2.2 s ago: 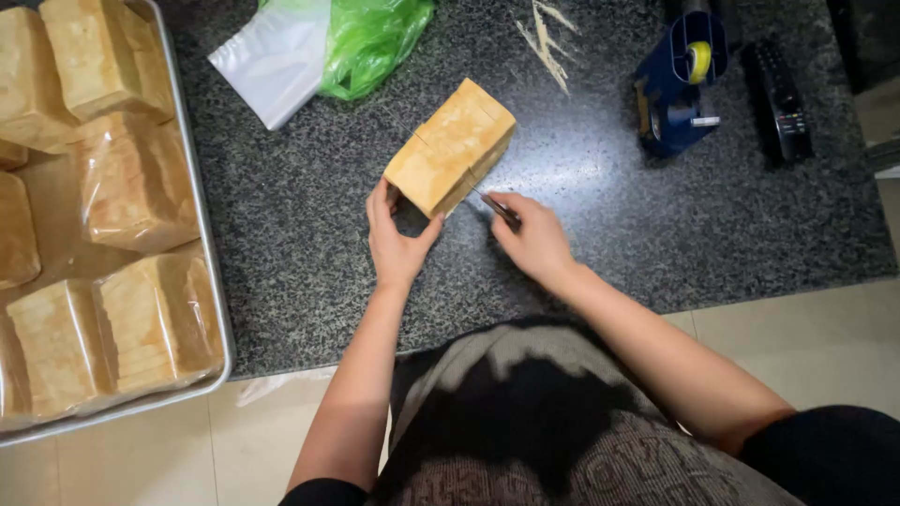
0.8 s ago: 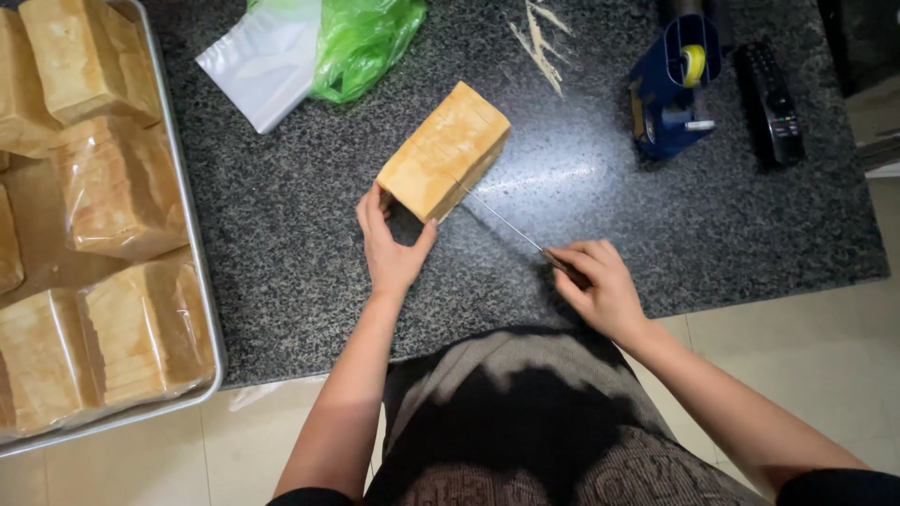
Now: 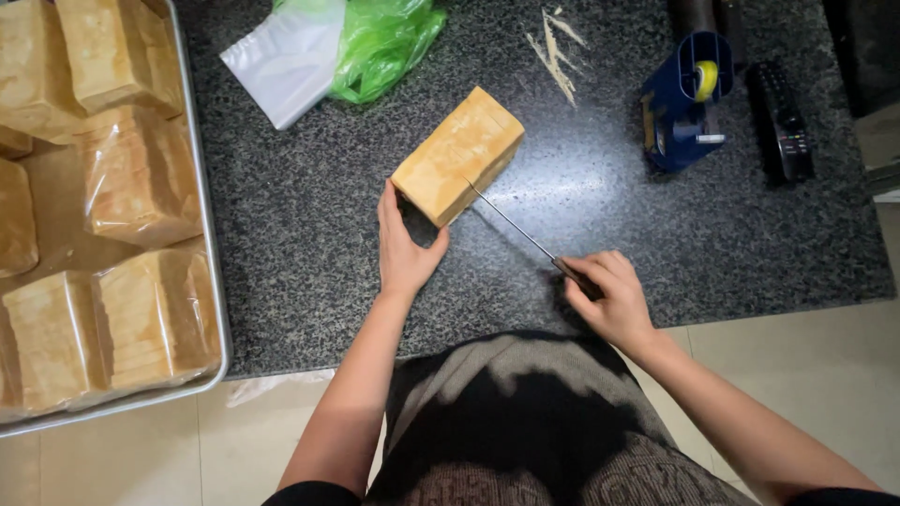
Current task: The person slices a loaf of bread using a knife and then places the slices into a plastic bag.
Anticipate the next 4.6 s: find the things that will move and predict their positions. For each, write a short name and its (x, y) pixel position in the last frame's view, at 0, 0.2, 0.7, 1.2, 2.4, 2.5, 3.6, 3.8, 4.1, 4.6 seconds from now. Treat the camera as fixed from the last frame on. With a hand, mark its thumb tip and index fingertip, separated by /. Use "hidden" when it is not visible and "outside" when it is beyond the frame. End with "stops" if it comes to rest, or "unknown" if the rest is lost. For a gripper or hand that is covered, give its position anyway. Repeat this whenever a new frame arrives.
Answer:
long bread knife with dark wooden handle: (526, 235) (509, 221) (504, 218) (488, 202) (508, 223) (526, 240) (532, 242) (491, 208) (487, 206) (501, 219)
right hand: (569, 282)/(566, 260) (547, 263)/(546, 243) (536, 257)/(533, 237) (511, 234)/(509, 215) (542, 265)/(540, 247) (565, 287)/(563, 268) (570, 287)/(568, 266) (518, 242)/(516, 223) (514, 240)/(512, 222) (535, 260)/(531, 241)

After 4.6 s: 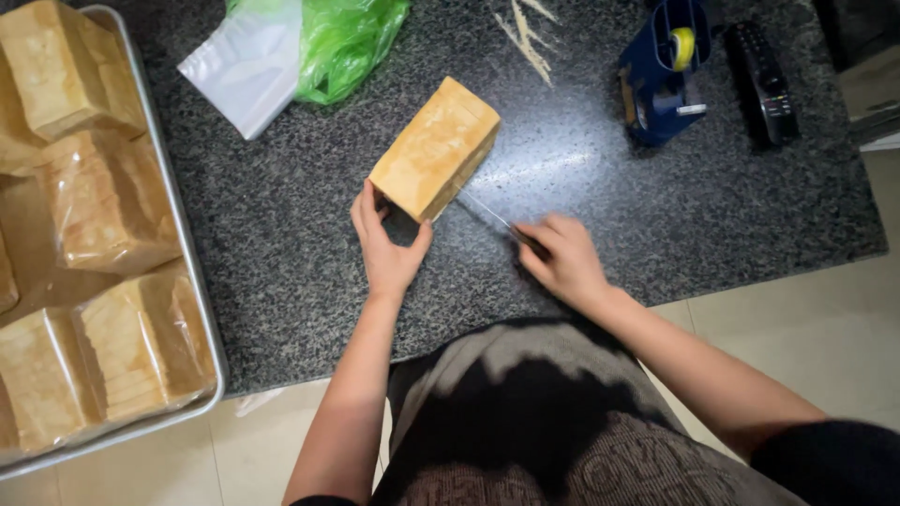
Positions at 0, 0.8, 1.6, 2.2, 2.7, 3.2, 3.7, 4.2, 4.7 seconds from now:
long bread knife with dark wooden handle: (487, 209) (499, 220) (511, 231) (507, 228) (460, 192) (518, 237) (469, 195) (489, 215) (501, 227)
right hand: (524, 249)/(518, 230) (535, 260)/(530, 237) (555, 276)/(548, 254) (546, 270)/(538, 248) (484, 220)/(477, 200) (558, 279)/(551, 259) (496, 229)/(489, 210) (528, 256)/(522, 236) (542, 269)/(535, 248)

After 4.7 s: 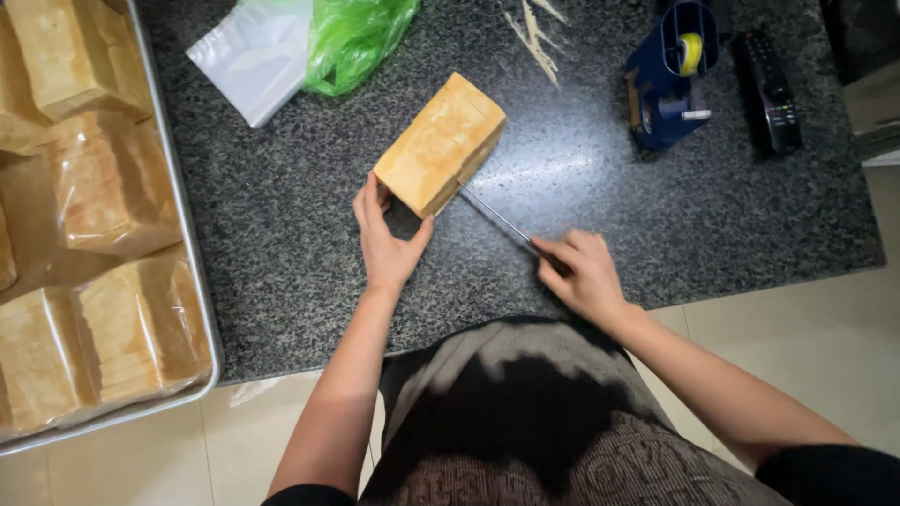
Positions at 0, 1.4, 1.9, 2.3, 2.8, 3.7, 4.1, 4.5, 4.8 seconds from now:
long bread knife with dark wooden handle: (502, 221) (461, 189) (507, 230) (465, 192) (485, 213) (468, 198) (495, 219) (475, 204) (471, 200)
right hand: (543, 263)/(537, 242) (486, 219)/(479, 198) (546, 269)/(538, 249) (491, 221)/(484, 200) (520, 249)/(513, 231) (499, 231)/(491, 212) (535, 260)/(529, 240) (509, 241)/(501, 222) (504, 235)/(497, 216)

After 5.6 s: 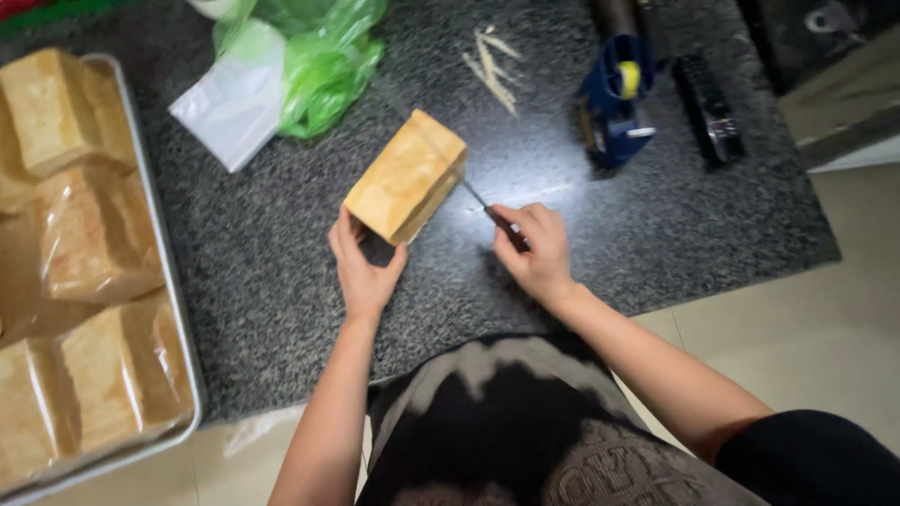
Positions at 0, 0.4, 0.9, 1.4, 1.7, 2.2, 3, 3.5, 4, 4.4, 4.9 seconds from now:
long bread knife with dark wooden handle: (464, 183) (522, 190) (522, 190) (522, 190) (522, 190) (522, 190) (517, 173) (525, 163) (425, 209) (420, 231) (434, 239)
left hand: (402, 244)/(340, 204) (403, 240)/(339, 202) (400, 240)/(336, 202) (405, 242)/(341, 205) (409, 239)/(344, 203) (408, 239)/(343, 200) (412, 232)/(362, 193) (412, 232)/(361, 198) (408, 237)/(344, 203) (408, 218)/(337, 165) (406, 218)/(349, 165)
right hand: (498, 233)/(493, 214) (580, 215)/(583, 206) (696, 122)/(714, 91) (702, 130)/(722, 97) (705, 125)/(723, 92) (713, 123)/(730, 89) (550, 212)/(554, 194) (557, 219)/(563, 196) (491, 266)/(489, 235) (489, 278)/(482, 249) (500, 286)/(492, 256)

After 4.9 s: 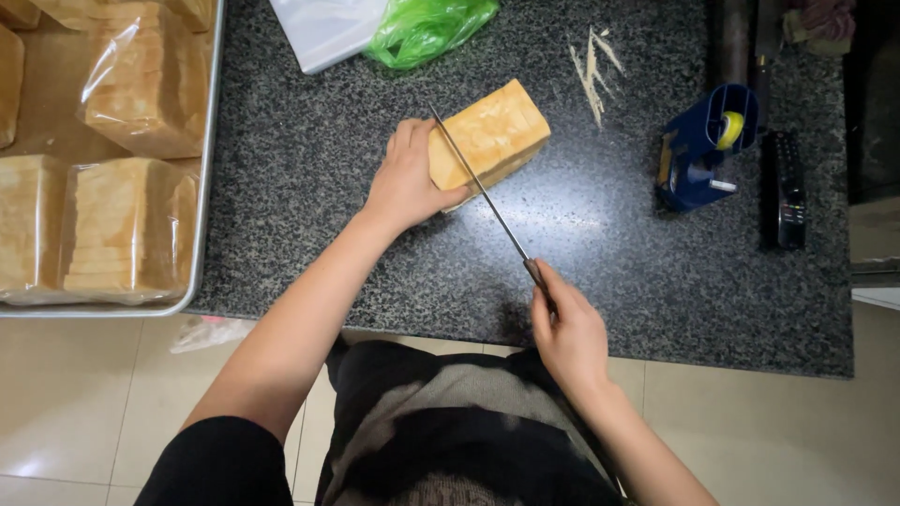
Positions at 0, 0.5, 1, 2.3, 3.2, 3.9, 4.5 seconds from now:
long bread knife with dark wooden handle: (503, 225) (503, 231) (457, 160) (470, 172) (498, 204) (480, 192) (464, 166)
left hand: (464, 194)/(430, 119) (460, 190)/(432, 124) (457, 193)/(430, 124) (465, 193)/(437, 128) (461, 193)/(420, 121) (455, 204)/(400, 140) (450, 206)/(409, 144)
right hand: (537, 293)/(539, 262) (540, 302)/(542, 271) (497, 227)/(496, 203) (489, 218)/(500, 223) (520, 266)/(524, 260) (506, 258)/(511, 233) (501, 223)/(496, 211)

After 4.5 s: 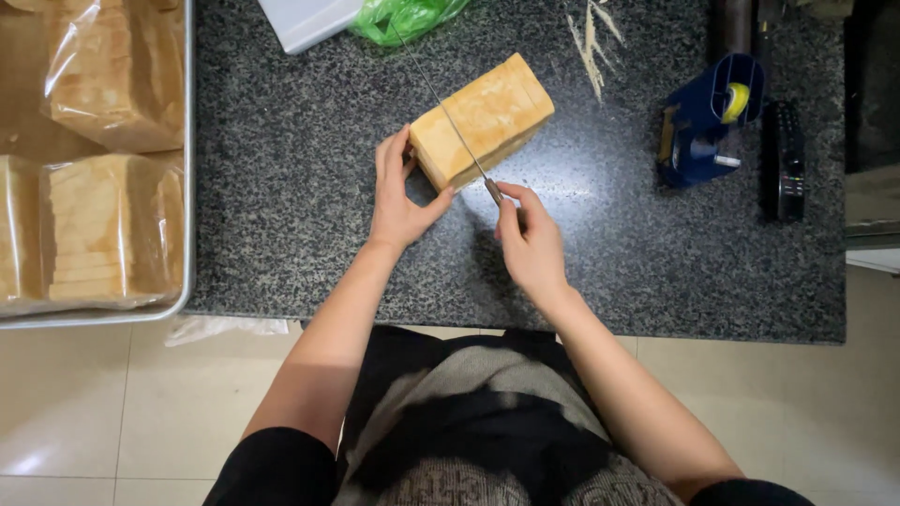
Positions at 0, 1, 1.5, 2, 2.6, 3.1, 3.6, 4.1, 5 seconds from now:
long bread knife with dark wooden handle: (467, 149) (493, 193) (478, 171) (516, 233) (478, 173) (503, 213) (488, 188) (493, 192) (482, 178)
right hand: (505, 207)/(499, 194) (527, 244)/(522, 225) (502, 217)/(503, 199) (545, 289)/(543, 269) (504, 217)/(502, 198) (534, 262)/(532, 242) (517, 235)/(514, 217) (519, 247)/(526, 226) (508, 233)/(510, 212)

